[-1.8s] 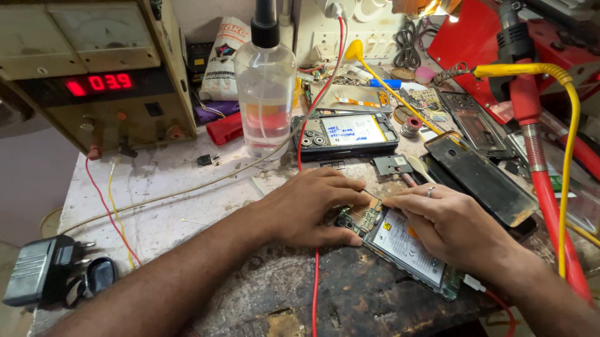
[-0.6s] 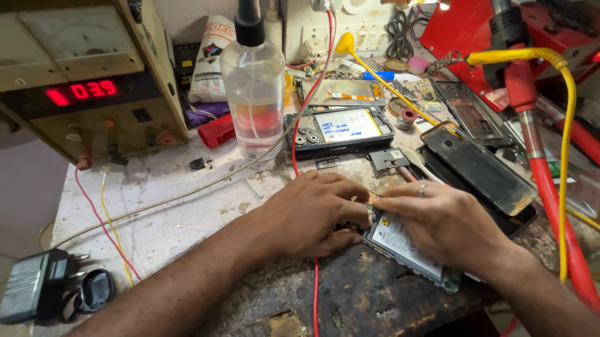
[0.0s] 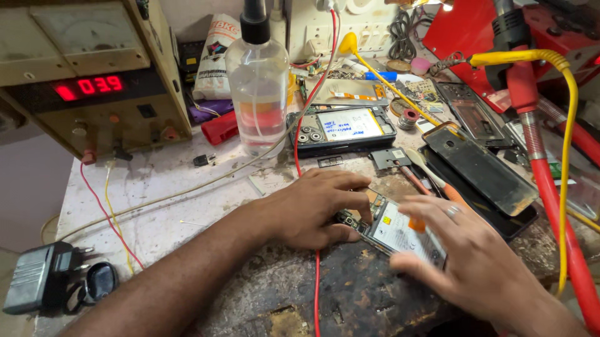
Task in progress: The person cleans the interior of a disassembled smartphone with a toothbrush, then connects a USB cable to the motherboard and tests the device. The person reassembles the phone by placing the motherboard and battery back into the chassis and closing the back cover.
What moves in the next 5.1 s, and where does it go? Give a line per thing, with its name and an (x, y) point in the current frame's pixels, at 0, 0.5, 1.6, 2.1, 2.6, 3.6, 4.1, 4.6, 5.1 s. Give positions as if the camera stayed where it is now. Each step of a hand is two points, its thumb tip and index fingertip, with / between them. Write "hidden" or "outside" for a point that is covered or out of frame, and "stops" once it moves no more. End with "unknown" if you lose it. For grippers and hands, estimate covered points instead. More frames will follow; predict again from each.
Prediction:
black smartphone with exposed battery: (396, 231) (399, 225) (408, 232) (407, 216) (389, 198) (390, 199) (384, 196) stops
left hand: (354, 242)/(366, 220) (361, 248)/(379, 190) (347, 215)/(377, 203) (338, 211)/(359, 200) (348, 201)/(358, 182) (346, 202)/(359, 184) (345, 198)/(359, 176) stops
right hand: (399, 255)/(400, 209) (415, 259)/(414, 217) (458, 270)/(462, 254) (443, 242)/(445, 216) (440, 216)/(435, 196) (441, 213)/(434, 191) stops

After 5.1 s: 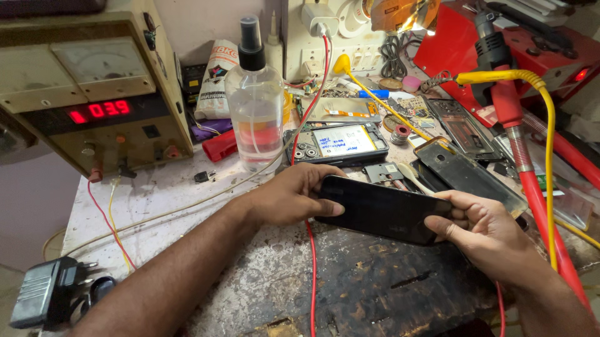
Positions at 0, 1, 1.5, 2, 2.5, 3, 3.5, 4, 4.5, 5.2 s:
black smartphone with exposed battery: (381, 211) (402, 207) (392, 209) (383, 207) (379, 205) (379, 201) (393, 186) (367, 189) (379, 179) (383, 174)
red USB cable with white plug: (313, 255) (313, 255) (313, 255) (313, 255) (313, 255) (313, 255) (313, 255) (313, 255) (314, 220) (314, 218)
left hand: (340, 213)/(354, 188) (343, 190)/(358, 169) (320, 183)/(352, 143) (321, 177)/(346, 145) (329, 167)/(347, 142) (328, 172)/(345, 143) (372, 197)/(348, 151) (400, 248)/(381, 190) (431, 244)/(389, 188) (426, 242)/(387, 191)
right hand: (438, 226)/(428, 202) (449, 242)/(455, 222) (433, 268)/(434, 228) (419, 272)/(425, 235) (413, 269)/(422, 232) (416, 263)/(421, 226) (424, 244)/(439, 206) (395, 250)/(404, 222) (408, 247)/(414, 213) (402, 262)/(407, 233)

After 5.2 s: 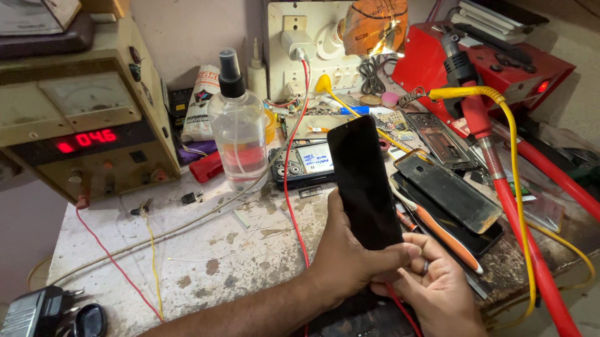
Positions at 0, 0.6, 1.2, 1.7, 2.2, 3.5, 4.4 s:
black smartphone with exposed battery: (366, 187) (363, 180) (376, 179) (367, 176) (371, 181) (356, 172) (355, 171)
left hand: (408, 252)/(371, 203) (414, 245)/(368, 197) (433, 248)/(378, 194) (429, 238)/(375, 192) (427, 241)/(370, 198) (394, 215)/(377, 182) (390, 238)/(373, 186)
right hand: (391, 272)/(395, 244) (400, 264)/(388, 261) (425, 259)/(411, 266) (410, 259)/(397, 260) (417, 262)/(406, 245) (418, 260)/(408, 240) (389, 266)/(386, 264)

